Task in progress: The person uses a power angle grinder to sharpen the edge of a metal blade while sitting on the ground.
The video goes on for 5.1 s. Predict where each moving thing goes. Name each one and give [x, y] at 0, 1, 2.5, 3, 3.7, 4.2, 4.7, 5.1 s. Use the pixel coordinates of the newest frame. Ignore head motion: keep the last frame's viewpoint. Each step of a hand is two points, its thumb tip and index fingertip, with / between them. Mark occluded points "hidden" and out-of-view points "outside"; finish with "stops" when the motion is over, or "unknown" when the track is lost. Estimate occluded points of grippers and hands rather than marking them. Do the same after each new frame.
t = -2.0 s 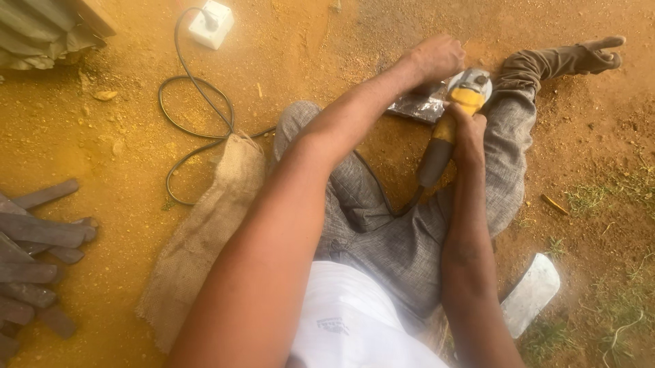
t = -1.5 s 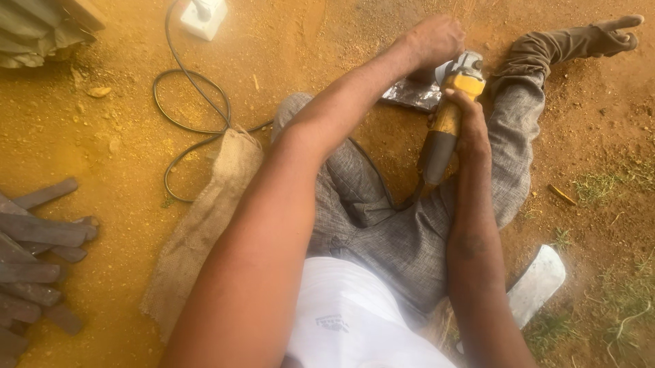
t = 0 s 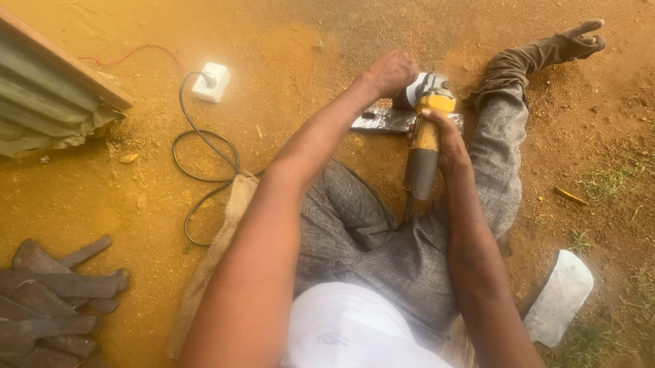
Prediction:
yellow and black angle grinder: [428, 131] [427, 126] [426, 127] [445, 136] hidden hidden [441, 203] [443, 193]
dark metal blade: [402, 100] [399, 93] [403, 99] [379, 97] [42, 198] hidden hidden hidden
broad silver cleaver blade: [559, 300] [559, 300] [559, 300] [559, 300] [559, 300] [559, 300] [559, 300] [532, 328]
left hand: [400, 64]/[395, 76] [399, 57]/[395, 69] [403, 66]/[397, 77] [358, 72]/[358, 79] [7, 216]/[17, 213] outside outside/[541, 351] outside/[506, 362]
right hand: [423, 113]/[422, 107] [424, 108]/[423, 105] [422, 108]/[423, 108] [446, 116]/[446, 114] unknown

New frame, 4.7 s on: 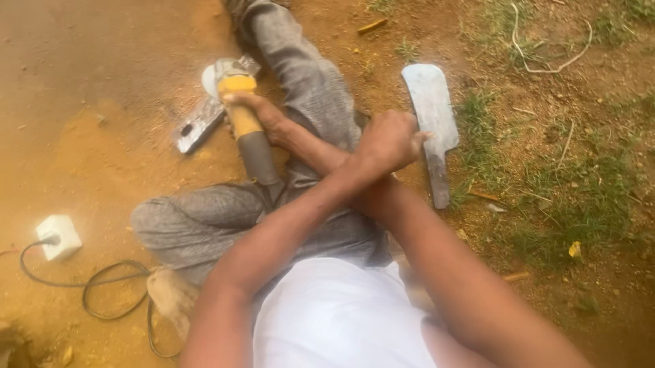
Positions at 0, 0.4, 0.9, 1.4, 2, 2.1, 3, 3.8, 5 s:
yellow and black angle grinder: [243, 118] [236, 108] [233, 115] [241, 128] [250, 109] [250, 110] [224, 99] [218, 96] [215, 102]
broad silver cleaver blade: [434, 121] [427, 115] [432, 99] [390, 66] [164, 98] [181, 108] [198, 117] [197, 113] [185, 115]
left hand: [422, 140]/[400, 141] [441, 165]/[424, 163] [435, 146]/[419, 139] [386, 108]/[385, 113] [168, 138]/[173, 143] [174, 147]/[178, 148] [173, 153]/[172, 137] [170, 141]/[176, 139] [169, 137]/[180, 159]
right hand: [227, 97]/[223, 105] [225, 84]/[216, 95] [218, 98]/[215, 106] [222, 113]/[225, 120] [229, 94]/[236, 90] [225, 94]/[234, 90] [194, 84]/[211, 84] [188, 87]/[204, 84] [183, 96]/[202, 90]

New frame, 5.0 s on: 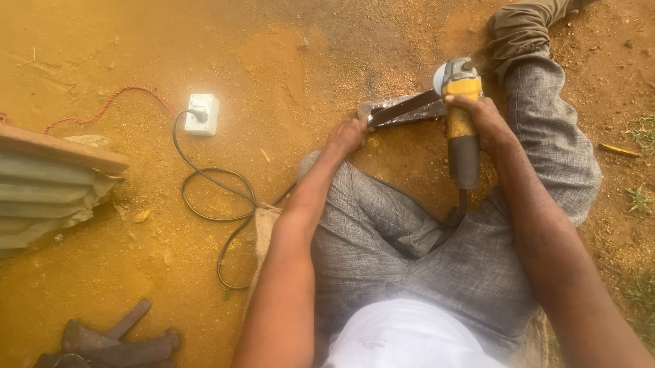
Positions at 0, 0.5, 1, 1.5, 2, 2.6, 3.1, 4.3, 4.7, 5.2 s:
yellow and black angle grinder: [462, 121] [457, 121] [429, 129] [430, 129] [436, 129] [430, 130] [464, 115] [434, 125] [430, 127] [413, 137]
left hand: [368, 117]/[358, 139] [366, 111]/[358, 139] [367, 114]/[362, 135] [368, 115]/[363, 134] [370, 113]/[366, 127] [365, 105]/[370, 132] [370, 115]/[361, 139] [370, 119]/[363, 135] [367, 121]/[364, 118] [367, 121]/[369, 114]
right hand: [446, 100]/[450, 101] [443, 101]/[450, 100] [414, 115]/[419, 110] [415, 114]/[421, 109] [418, 114]/[426, 109] [416, 115]/[420, 113] [456, 94]/[454, 98] [420, 109]/[424, 109] [415, 112]/[421, 110] [395, 125]/[400, 122]

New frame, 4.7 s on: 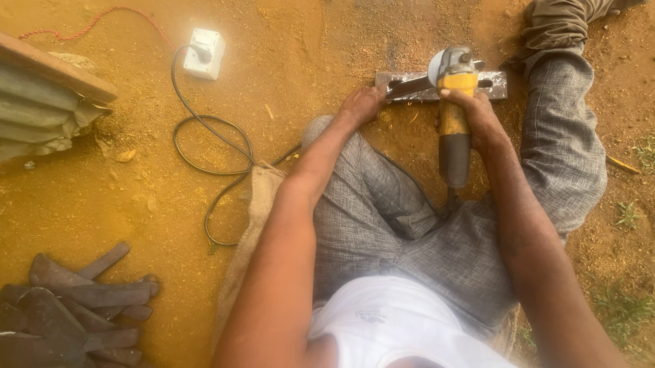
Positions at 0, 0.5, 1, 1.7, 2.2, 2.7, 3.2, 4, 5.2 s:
yellow and black angle grinder: [455, 114] [435, 121] [443, 122] [492, 116] [515, 113] [525, 125] [526, 115] [493, 120] [485, 121]
broad silver cleaver blade: [416, 87] [429, 81] [419, 83] [431, 91] [419, 100] [413, 119] [420, 104] [439, 96] [423, 108]
left hand: [384, 94]/[380, 90] [383, 94]/[386, 87] [380, 93]/[387, 78] [386, 100]/[381, 101] [375, 118]/[371, 124] [372, 147]/[369, 142] [379, 121]/[382, 131] [428, 116]/[417, 123] [477, 125]/[488, 131]
right hand: [444, 95]/[448, 93] [420, 106]/[424, 103] [430, 102]/[432, 102] [493, 87]/[487, 93] [520, 88]/[515, 85] [530, 100]/[520, 91] [529, 91]/[516, 83] [488, 95]/[485, 101] [471, 105]/[483, 109]

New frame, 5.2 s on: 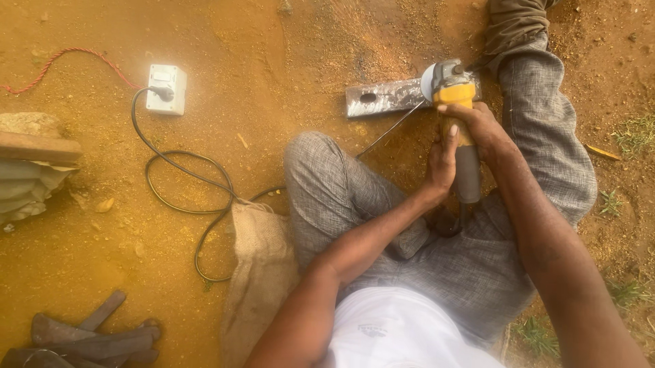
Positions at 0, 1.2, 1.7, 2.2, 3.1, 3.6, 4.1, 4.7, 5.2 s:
yellow and black angle grinder: [457, 126] [454, 131] [457, 129] [453, 129] [460, 128] [465, 128] [469, 127] [471, 121] [468, 127]
left hand: [451, 133]/[461, 133] [451, 138]/[462, 133] [448, 136]/[462, 136] [448, 138]/[464, 140] [453, 133]/[466, 135] [461, 129]/[468, 129] [468, 126]/[471, 130] [470, 121]/[469, 129] [464, 126]/[471, 129]
right hand: [442, 113]/[454, 112] [441, 116]/[444, 116] [441, 117]/[442, 119] [437, 117]/[441, 116] [443, 113]/[447, 113] [449, 106]/[453, 110] [457, 103]/[455, 109] [456, 98]/[451, 105] [450, 105]/[452, 108]

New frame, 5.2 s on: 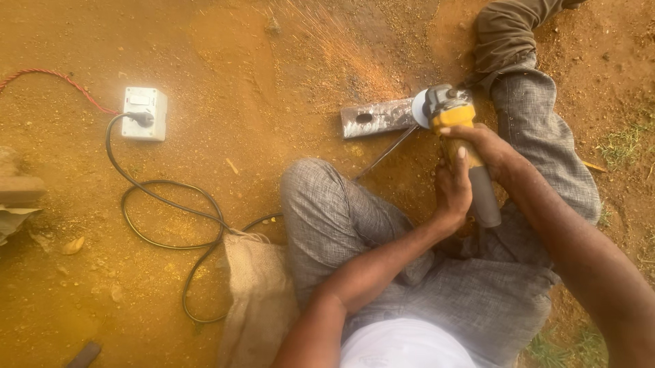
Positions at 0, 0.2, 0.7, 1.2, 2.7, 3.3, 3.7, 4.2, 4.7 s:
yellow and black angle grinder: [463, 151] [466, 150] [463, 151] [464, 151] [473, 141] [510, 150] [513, 136] [494, 132] [481, 129]
broad silver cleaver blade: [391, 149] [391, 149] [391, 149] [391, 149] [391, 149] [363, 139] [351, 133] [341, 103] [338, 101]
left hand: [461, 151]/[464, 151] [462, 151]/[464, 150] [459, 153]/[465, 153] [457, 155]/[464, 151] [428, 170]/[414, 173] [329, 147]/[318, 149] [335, 168]/[320, 166] [329, 139]/[327, 139] [327, 143]/[326, 149]
right hand: [446, 131]/[444, 132] [448, 130]/[444, 133] [445, 133]/[448, 133] [446, 135]/[445, 135] [475, 126]/[460, 117] [533, 127]/[501, 110] [536, 115]/[503, 99] [508, 110]/[485, 93] [494, 107]/[475, 93]

